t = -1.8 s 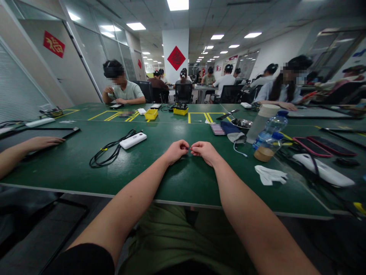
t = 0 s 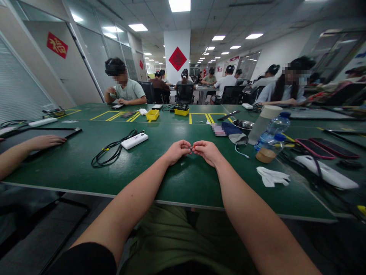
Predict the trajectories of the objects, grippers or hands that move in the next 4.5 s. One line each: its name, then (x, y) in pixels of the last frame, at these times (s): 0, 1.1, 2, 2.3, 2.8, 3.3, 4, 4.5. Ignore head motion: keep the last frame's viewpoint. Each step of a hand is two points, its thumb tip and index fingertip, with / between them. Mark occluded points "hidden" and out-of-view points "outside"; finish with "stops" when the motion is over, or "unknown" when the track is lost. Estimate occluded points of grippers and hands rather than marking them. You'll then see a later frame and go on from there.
left hand: (191, 152)/(191, 147) (191, 151)/(190, 147) (190, 150)/(195, 147) (190, 149)/(193, 145) (190, 149)/(193, 145) (189, 148)/(190, 147) (183, 149)/(184, 150) (149, 149)/(152, 149)

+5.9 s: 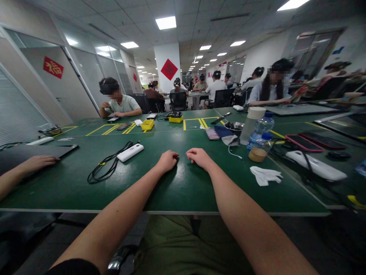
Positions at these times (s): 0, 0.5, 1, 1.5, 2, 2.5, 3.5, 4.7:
left hand: (175, 159)/(179, 156) (180, 158)/(182, 155) (181, 159)/(182, 157) (183, 156)/(184, 152) (184, 156)/(184, 152) (184, 156)/(184, 153) (185, 157)/(185, 152) (182, 153)/(184, 152)

